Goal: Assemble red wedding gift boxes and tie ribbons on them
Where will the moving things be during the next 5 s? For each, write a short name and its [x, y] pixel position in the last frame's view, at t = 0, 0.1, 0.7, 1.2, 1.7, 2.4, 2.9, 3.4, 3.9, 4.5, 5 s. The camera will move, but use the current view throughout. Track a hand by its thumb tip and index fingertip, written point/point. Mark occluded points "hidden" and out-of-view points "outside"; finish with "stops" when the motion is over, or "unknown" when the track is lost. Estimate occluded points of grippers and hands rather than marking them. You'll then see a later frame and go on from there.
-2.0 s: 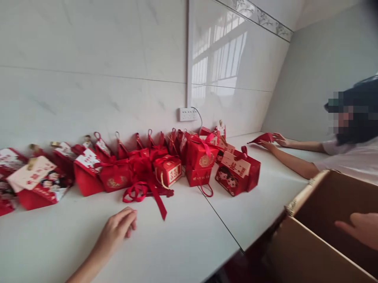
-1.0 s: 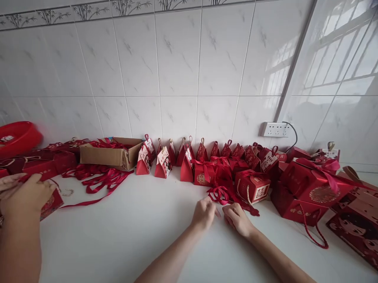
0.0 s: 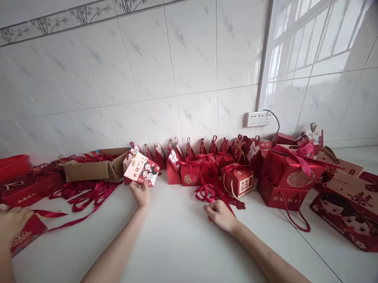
red gift box with cartoon couple and gold loop: [142, 170] [148, 170] [219, 218] [218, 222] [218, 226] [217, 227] [218, 230] [219, 231] stops
left hand: [145, 179]/[138, 176] [149, 179]/[143, 177] [209, 220]/[209, 203] [213, 193]/[210, 192] [214, 207]/[221, 208] [215, 207]/[219, 196] [217, 207]/[220, 196] [216, 206]/[212, 187] [217, 205]/[215, 209] [218, 206]/[214, 212] [217, 206]/[214, 212]
right hand: [203, 207]/[212, 223] [205, 200]/[211, 216] [229, 186]/[228, 187] [226, 192]/[228, 196] [226, 201]/[226, 210] [226, 208]/[216, 203] [226, 208]/[221, 208] [222, 208]/[223, 194] [219, 207]/[220, 209] [222, 207]/[226, 215] [224, 207]/[222, 211]

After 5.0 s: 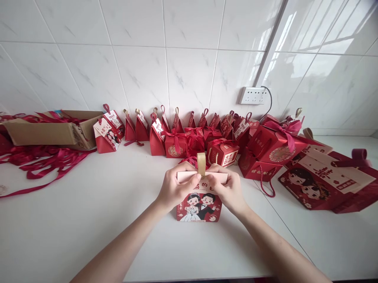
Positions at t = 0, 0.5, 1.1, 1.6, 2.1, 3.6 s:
red gift box with cartoon couple and gold loop: [200, 200] [212, 177] [211, 165] [213, 170] [197, 165] [213, 177]
left hand: [200, 175]/[196, 181] [203, 178]/[193, 159] [203, 184]/[192, 157] [202, 184]/[196, 155] [179, 155]/[181, 164] [192, 169]/[194, 163]
right hand: [207, 176]/[204, 180] [230, 157]/[228, 160] [234, 156]/[233, 153] [235, 158]/[231, 152] [218, 161]/[220, 166] [217, 162]/[217, 165]

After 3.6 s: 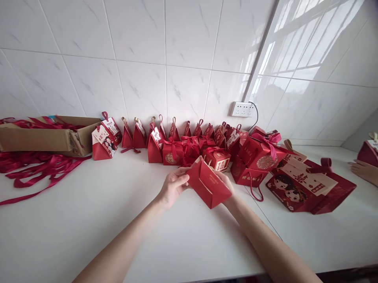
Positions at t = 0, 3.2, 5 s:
left hand: [190, 175]/[192, 170] [200, 196]/[201, 199] unknown

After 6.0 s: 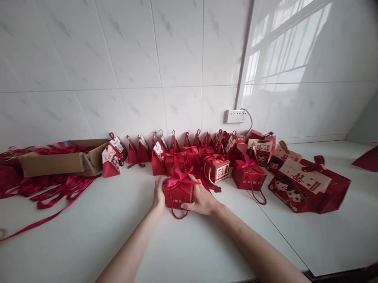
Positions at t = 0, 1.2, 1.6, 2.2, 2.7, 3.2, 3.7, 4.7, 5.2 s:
red hexagonal gift box with ribbon bow: [179, 191] [186, 201] [186, 197] [182, 199] [183, 198] [183, 203] [183, 202] [185, 201] [185, 200]
left hand: [164, 177]/[166, 177] [175, 182]/[174, 187] [173, 183]/[171, 191] [170, 190]/[167, 192] [181, 189]/[183, 190] [181, 189]/[183, 191] [182, 188]/[182, 192] [171, 184]/[166, 194] [171, 184]/[166, 194]
right hand: [181, 206]/[186, 175] [192, 182]/[202, 191] [199, 181]/[207, 192] [184, 205]/[183, 202] [178, 206]/[175, 207] [193, 185]/[199, 192] [190, 205]/[201, 213] [191, 182]/[201, 191] [193, 183]/[202, 192]

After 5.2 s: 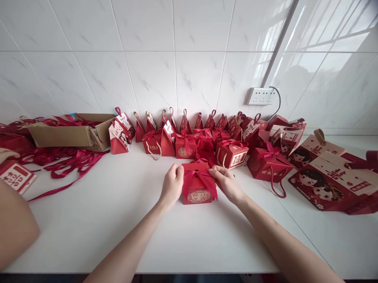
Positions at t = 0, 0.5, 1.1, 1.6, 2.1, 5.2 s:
red hexagonal gift box with ribbon bow: [198, 185] [199, 180] [205, 168] [205, 168] [213, 156] hidden
left hand: [183, 167]/[177, 176] [194, 171]/[192, 171] [187, 165]/[187, 160] [204, 186]/[210, 184] [187, 186]/[194, 180] [220, 190]/[226, 188]
right hand: [209, 167]/[217, 178] [204, 193]/[208, 154] [206, 181]/[220, 148] [203, 186]/[223, 151] [221, 162]/[219, 147] outside

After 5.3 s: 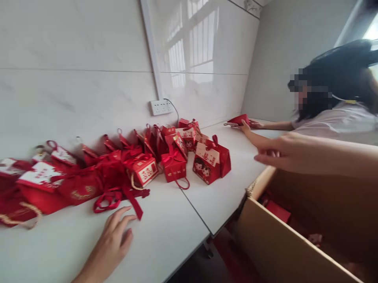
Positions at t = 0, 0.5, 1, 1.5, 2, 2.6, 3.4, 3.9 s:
red hexagonal gift box with ribbon bow: [174, 166] [174, 166] [172, 168] [107, 210] [91, 255] [98, 245] [100, 235] [105, 234]
left hand: [128, 226]/[135, 218] [113, 225]/[120, 214] [96, 218]/[104, 214] [75, 220]/[85, 214] [60, 224]/[82, 222] [72, 234]/[84, 220] [46, 236]/[60, 236] outside
right hand: [254, 158]/[270, 163] [116, 194]/[113, 198] [164, 167]/[177, 153] [108, 222]/[108, 190] [79, 271]/[88, 216] [92, 214]/[107, 214] [114, 196]/[124, 189] [157, 170]/[160, 165]

